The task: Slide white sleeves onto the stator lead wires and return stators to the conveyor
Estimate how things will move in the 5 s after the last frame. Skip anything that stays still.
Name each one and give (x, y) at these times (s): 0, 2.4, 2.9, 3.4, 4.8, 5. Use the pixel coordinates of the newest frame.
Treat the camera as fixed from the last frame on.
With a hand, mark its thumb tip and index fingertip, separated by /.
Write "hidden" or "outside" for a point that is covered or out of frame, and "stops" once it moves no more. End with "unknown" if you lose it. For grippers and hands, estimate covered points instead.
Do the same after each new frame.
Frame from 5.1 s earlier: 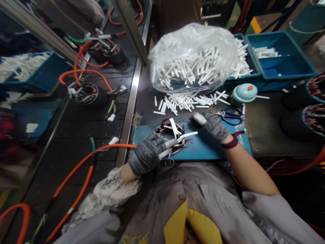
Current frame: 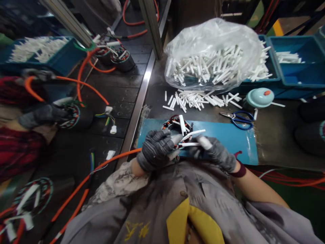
stator with orange cable: (177, 134) (69, 104) stops
stator with orange cable: (122, 58) hidden (151, 120) (173, 138) (176, 137) (177, 138)
right hand: (198, 136)/(191, 149) (208, 138)/(203, 136) (207, 138)/(203, 137) (187, 141)/(179, 132) (176, 134)/(176, 133) (187, 138)/(188, 134)

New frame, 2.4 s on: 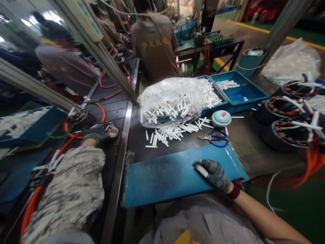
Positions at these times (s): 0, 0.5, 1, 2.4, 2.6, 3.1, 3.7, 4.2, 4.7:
stator with orange cable: hidden (134, 170) (155, 188) (162, 181) (165, 180) (163, 179) (155, 178) (155, 177) (155, 175)
white sleeve: hidden hidden hidden hidden hidden hidden hidden (178, 182) (171, 178)
right hand: (197, 165)/(193, 164) (197, 166)/(194, 165) (175, 181)/(163, 176) (162, 177)/(163, 174) (173, 178)/(175, 171) (174, 189)/(177, 182) (181, 140)/(182, 136) (183, 186)/(176, 179) (175, 178)/(168, 177)

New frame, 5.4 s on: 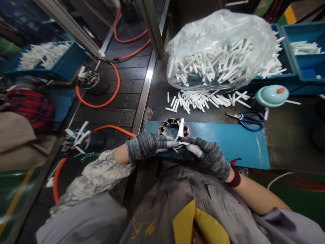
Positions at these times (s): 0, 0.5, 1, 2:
white sleeve: (184, 144) (188, 130) (194, 127) (193, 127)
white sleeve: hidden hidden (210, 115) (191, 143)
left hand: (166, 148)/(178, 144) (177, 142)/(183, 132) (180, 147)/(185, 137) (178, 144)/(184, 135)
right hand: (186, 145)/(180, 139) (192, 122)/(183, 120) (209, 121)/(213, 118) (193, 145)/(188, 139)

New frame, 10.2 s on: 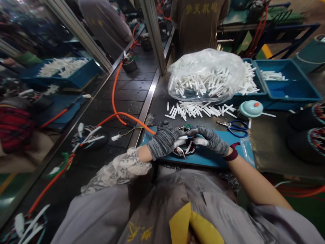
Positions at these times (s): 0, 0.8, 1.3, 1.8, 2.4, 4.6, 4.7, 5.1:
white sleeve: hidden hidden hidden hidden hidden (213, 117) (213, 122) (210, 144)
left hand: (185, 140)/(184, 136) (182, 143)/(180, 142) (190, 150)/(191, 136) (189, 151)/(185, 130) (175, 149)/(179, 142) (184, 149)/(190, 141) stops
right hand: (193, 141)/(187, 136) (182, 142)/(185, 142) (198, 148)/(198, 142) (210, 120)/(211, 117) (214, 116)/(214, 113) (212, 120)/(210, 116) unknown

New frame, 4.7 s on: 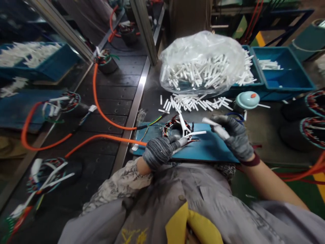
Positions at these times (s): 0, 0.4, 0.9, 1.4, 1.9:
white sleeve: (209, 116) (207, 140) (199, 141) (195, 149) (192, 146)

